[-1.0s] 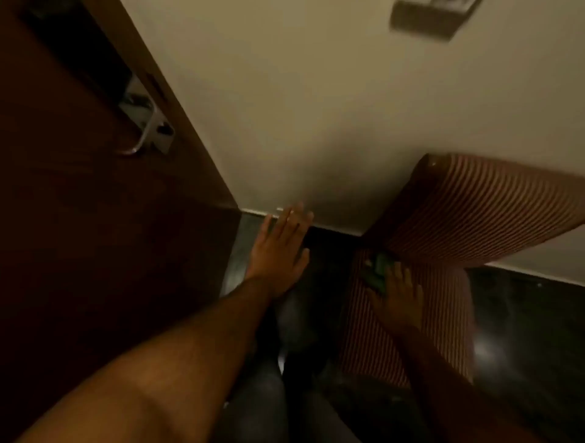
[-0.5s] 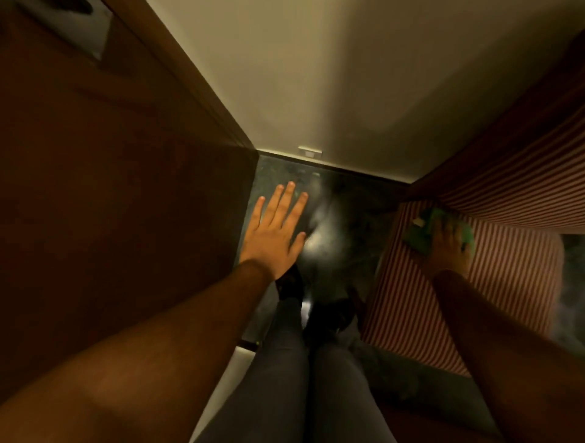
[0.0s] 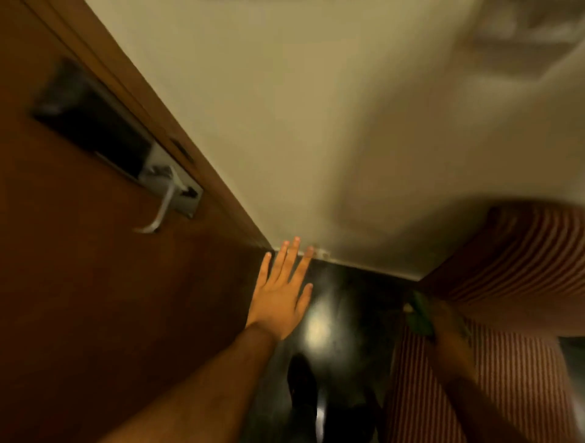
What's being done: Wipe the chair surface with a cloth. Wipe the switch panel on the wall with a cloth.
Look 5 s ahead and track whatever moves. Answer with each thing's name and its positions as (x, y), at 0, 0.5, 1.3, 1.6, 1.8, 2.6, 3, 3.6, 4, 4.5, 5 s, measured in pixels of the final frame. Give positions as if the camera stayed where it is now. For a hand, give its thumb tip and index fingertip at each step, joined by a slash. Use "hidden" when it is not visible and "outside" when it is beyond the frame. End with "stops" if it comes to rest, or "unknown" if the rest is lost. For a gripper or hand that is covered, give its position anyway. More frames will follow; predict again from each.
green cleaning cloth: (433, 318) (408, 136) outside outside (330, 12) outside (386, 10) outside outside outside outside
right hand: (432, 334)/(428, 302) (360, 149)/(425, 62) (314, 28)/outside (342, 14)/outside (295, 38)/outside (307, 22)/outside (338, 27)/outside (297, 26)/outside outside (335, 5)/outside (343, 20)/outside

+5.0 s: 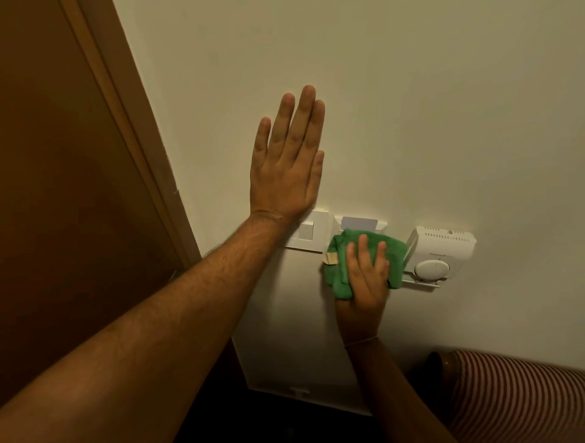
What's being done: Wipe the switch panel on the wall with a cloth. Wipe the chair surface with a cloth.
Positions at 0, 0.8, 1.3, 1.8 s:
green cleaning cloth: (365, 262) (340, 272) (369, 359) outside
left hand: (314, 150)/(306, 100) (312, 150)/(308, 100) (318, 278)/(305, 242) outside
right hand: (339, 266)/(360, 243) (324, 279)/(327, 254) (359, 371)/(357, 341) outside

